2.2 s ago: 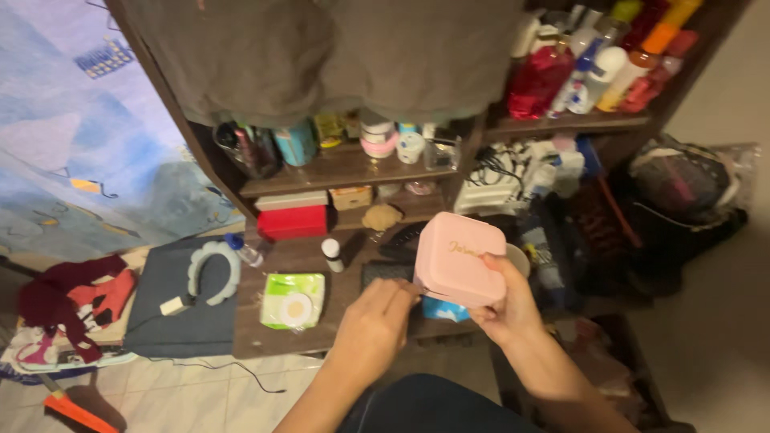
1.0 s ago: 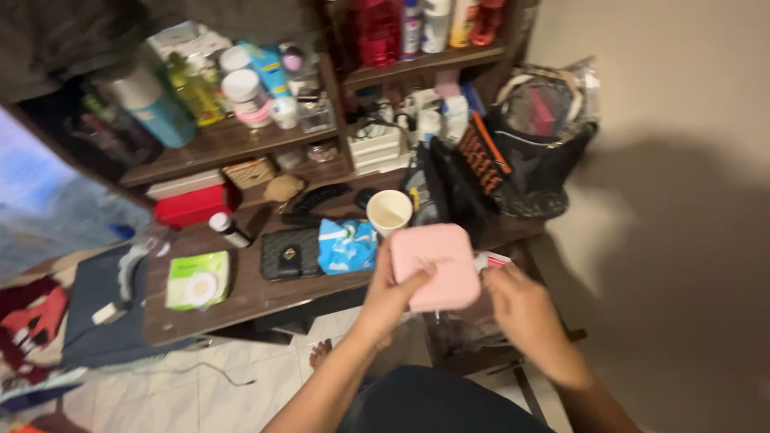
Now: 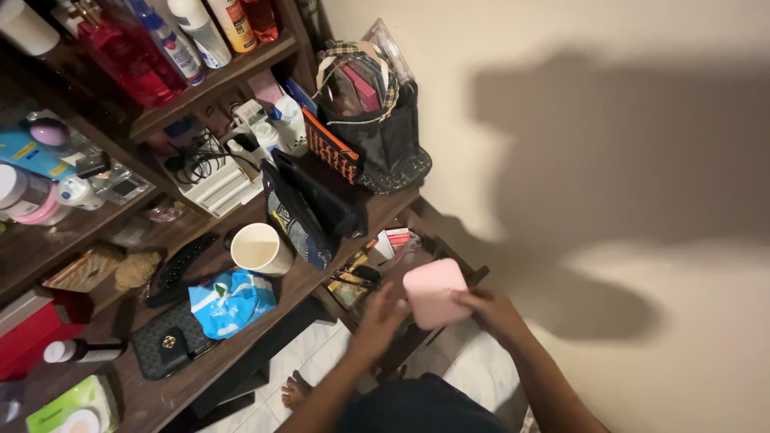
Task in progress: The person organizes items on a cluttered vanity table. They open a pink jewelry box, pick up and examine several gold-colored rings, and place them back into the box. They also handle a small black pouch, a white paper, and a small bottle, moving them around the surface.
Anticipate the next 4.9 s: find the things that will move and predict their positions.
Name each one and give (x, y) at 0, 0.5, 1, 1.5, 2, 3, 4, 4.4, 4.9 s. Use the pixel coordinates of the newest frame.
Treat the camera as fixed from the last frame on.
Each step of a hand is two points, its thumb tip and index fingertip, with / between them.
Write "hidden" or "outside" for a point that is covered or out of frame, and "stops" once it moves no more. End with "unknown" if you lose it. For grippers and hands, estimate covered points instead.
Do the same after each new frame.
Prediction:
pink jewelry box: (437, 293) (406, 252) (403, 257) stops
gold hoop ring: hidden hidden (446, 228) (451, 230) (370, 235) (121, 294) (13, 315) stops
gold hoop ring: hidden hidden (450, 232) (463, 239) (389, 244) (162, 262) (52, 284) (7, 293) (21, 294)
left hand: (403, 309)/(391, 284) (309, 293)/(309, 280) (309, 245)/(311, 234) (336, 224)/(341, 213) (335, 251)/(334, 223) (67, 307)/(72, 292) outside outside outside
right hand: (457, 293)/(455, 297) (416, 242)/(433, 247) (446, 221)/(436, 217) (461, 228)/(445, 215) (391, 216)/(359, 216) (117, 272)/(120, 257) outside outside outside

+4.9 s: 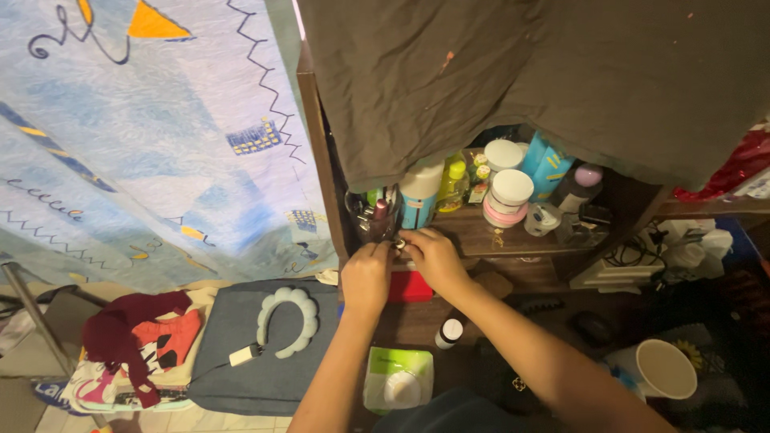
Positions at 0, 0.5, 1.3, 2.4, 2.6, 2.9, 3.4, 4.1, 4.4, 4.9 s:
small gold trinket: (497, 238) (492, 241) hidden (420, 248) stops
round white pad in clear wrapper: (402, 388) (402, 388) (402, 388) (402, 388) (402, 388) (402, 388) (408, 400) (451, 380) stops
left hand: (393, 252)/(387, 247) (431, 260)/(424, 255) (403, 274)/(397, 268) (402, 280)/(399, 270) (405, 284)/(405, 272) (405, 329)/(409, 317) (409, 407)/(392, 374) (391, 432)/(383, 357) (396, 425)/(383, 360) (389, 411)/(377, 368)
right hand: (409, 247)/(403, 233) (496, 251)/(502, 232) (431, 272)/(443, 237) (434, 278)/(446, 245) (423, 284)/(427, 251) (455, 286)/(450, 265) (420, 404)/(413, 375) (397, 421)/(392, 385) (391, 399)/(390, 393) (412, 419)/(405, 375)

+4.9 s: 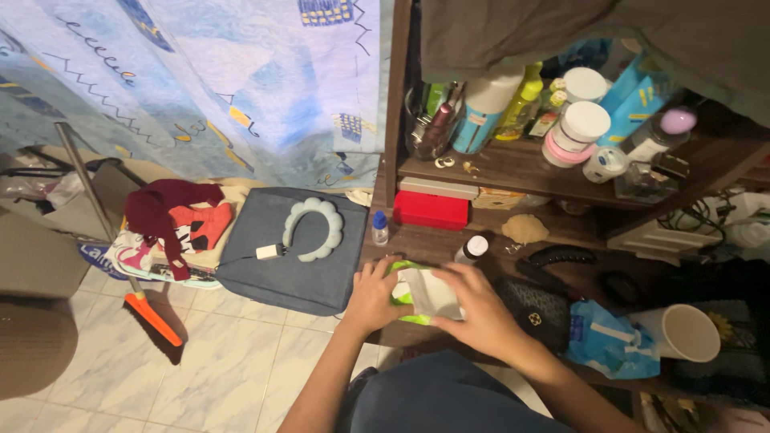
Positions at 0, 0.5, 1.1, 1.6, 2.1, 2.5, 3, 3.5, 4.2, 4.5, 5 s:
white tissue: (433, 293) (453, 270) (520, 273) (567, 278) (541, 266) (570, 175) (525, 152) (549, 160) (521, 160) (552, 183) (522, 159)
left hand: (411, 314)/(406, 275) (416, 316)/(407, 266) (492, 260)/(499, 256) (507, 256)/(530, 256) (534, 246)/(526, 236) (496, 230)/(491, 217) (469, 218)/(467, 204) (476, 216)/(481, 197) (473, 231)/(479, 214) (465, 237)/(469, 221) (466, 249)/(469, 233)
right hand: (439, 319)/(440, 278) (474, 278)/(461, 259) (542, 247)/(531, 213) (613, 241)/(586, 228) (556, 254)/(548, 244) (548, 206)/(550, 175) (505, 189)/(501, 157) (518, 200)/(526, 158) (494, 199)/(499, 162) (550, 195)/(551, 179) (500, 184)/(499, 159)

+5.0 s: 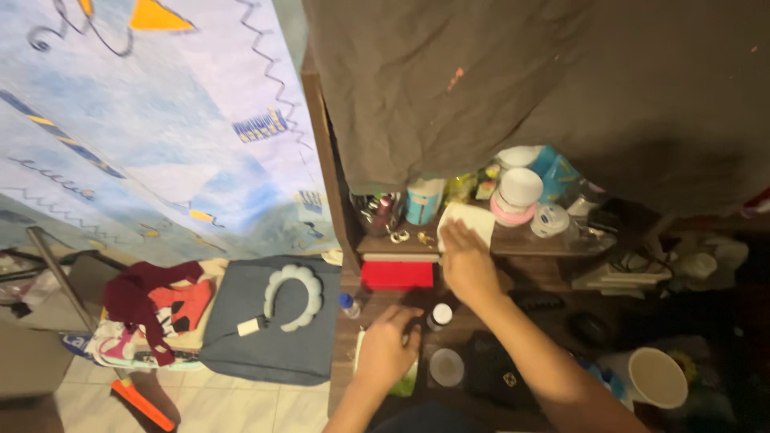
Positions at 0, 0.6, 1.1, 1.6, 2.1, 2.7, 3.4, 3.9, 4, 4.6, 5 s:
white tissue: (466, 226) (473, 223) (474, 229) (457, 233) (473, 230) (493, 244) (524, 332) (542, 337) (544, 342) (648, 385) (681, 420)
small dark bottle with white cap: (439, 318) (439, 318) (439, 318) (439, 318) (439, 318) (439, 318) (446, 298) (484, 181) (487, 179) (480, 185) (480, 185)
left hand: (416, 328)/(418, 311) (409, 249)/(414, 228) (404, 246)/(410, 226) (397, 255)/(401, 230) (377, 304)/(383, 280) (394, 317)/(399, 293) (454, 314)/(439, 290) (497, 197)/(476, 178) (494, 196)/(477, 175) (521, 300)/(516, 290) (552, 317)/(560, 303)
right hand: (448, 251)/(444, 227) (459, 248)/(453, 227) (455, 250)/(452, 235) (439, 260)/(432, 233) (463, 254)/(456, 236) (480, 275)/(476, 252) (533, 325)/(530, 315) (554, 329)/(548, 319) (558, 332)/(551, 324) (660, 375)/(660, 369) (720, 401)/(696, 393)

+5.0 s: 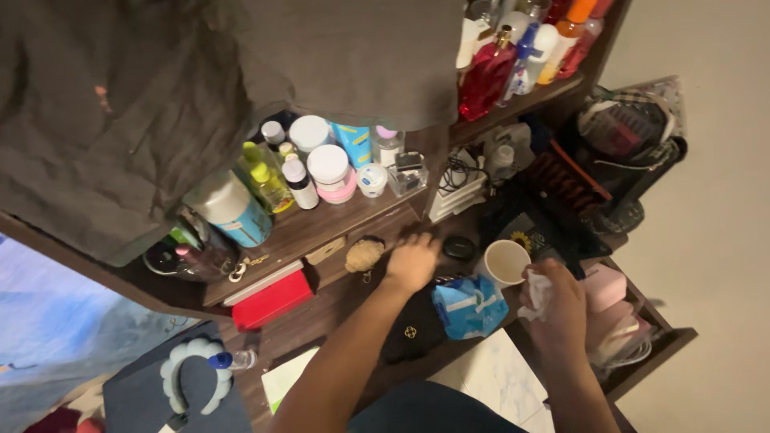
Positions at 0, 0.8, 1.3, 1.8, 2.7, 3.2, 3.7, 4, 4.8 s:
white tissue: (535, 296) (467, 306) (420, 314) (441, 304) (363, 288) (368, 224) (313, 231) (313, 224) (484, 286)
round black compact: (458, 248) (372, 258) (301, 238) (289, 234) (289, 234) (290, 235) (275, 274) (283, 259) (312, 227)
small clear bottle with blue cap: (232, 360) (232, 360) (232, 360) (232, 360) (335, 280) (339, 213) (276, 215) (275, 208) (275, 208)
left hand: (432, 263)/(432, 248) (378, 257)/(363, 250) (302, 240)/(299, 251) (281, 295)/(275, 290) (352, 290)/(329, 263) (325, 258)/(294, 223) (298, 294)/(264, 262) (306, 282)/(273, 247) (361, 253)/(355, 236)
right hand: (551, 265)/(536, 269) (462, 285)/(462, 272) (409, 290)/(403, 283) (434, 283)/(425, 277) (349, 291)/(345, 266) (343, 233)/(350, 211) (293, 236)/(299, 223) (293, 227)/(303, 219) (456, 283)/(463, 278)

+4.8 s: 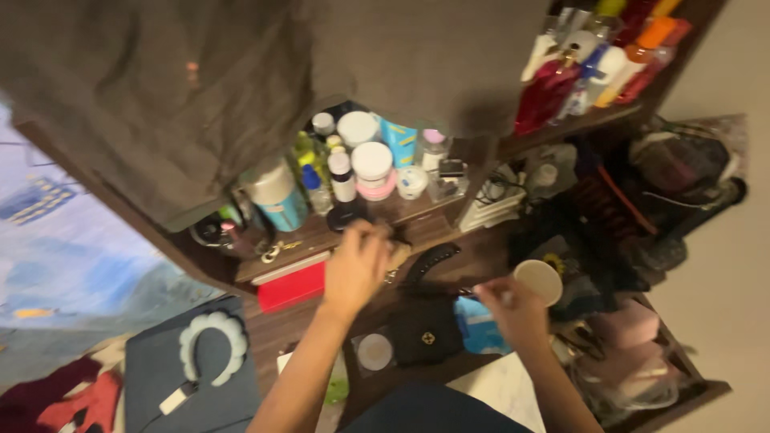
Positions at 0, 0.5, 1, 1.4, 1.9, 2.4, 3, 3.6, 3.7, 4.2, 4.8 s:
white tissue: (508, 297) (555, 305) (461, 297) hidden hidden hidden hidden hidden hidden (462, 258) (509, 266)
cookie-shaped keychain: (397, 255) (391, 247) (395, 259) (379, 290) (431, 251) (466, 273) (429, 241) (420, 237) (417, 233) (414, 231) (422, 220)
small clear trinket dish: hidden hidden hidden hidden hidden (423, 220) (418, 240) (415, 245) (415, 243) (410, 238) hidden
left hand: (390, 248)/(386, 231) (391, 267)/(379, 244) (391, 276)/(382, 258) (347, 290)/(344, 279) (380, 261)/(389, 239) (415, 219)/(410, 211) (409, 262)/(391, 233) (405, 266)/(402, 246) (409, 272)/(409, 258) (418, 277)/(421, 251) (429, 249)/(433, 224)
right hand: (479, 290)/(487, 286) (531, 290)/(538, 287) (438, 299)/(447, 258) (385, 296)/(383, 285) (439, 261)/(442, 252) (475, 285)/(479, 271) (437, 243)/(440, 223) (430, 243)/(429, 230) (428, 243)/(431, 224) (456, 232)/(455, 223) (506, 237)/(503, 229)

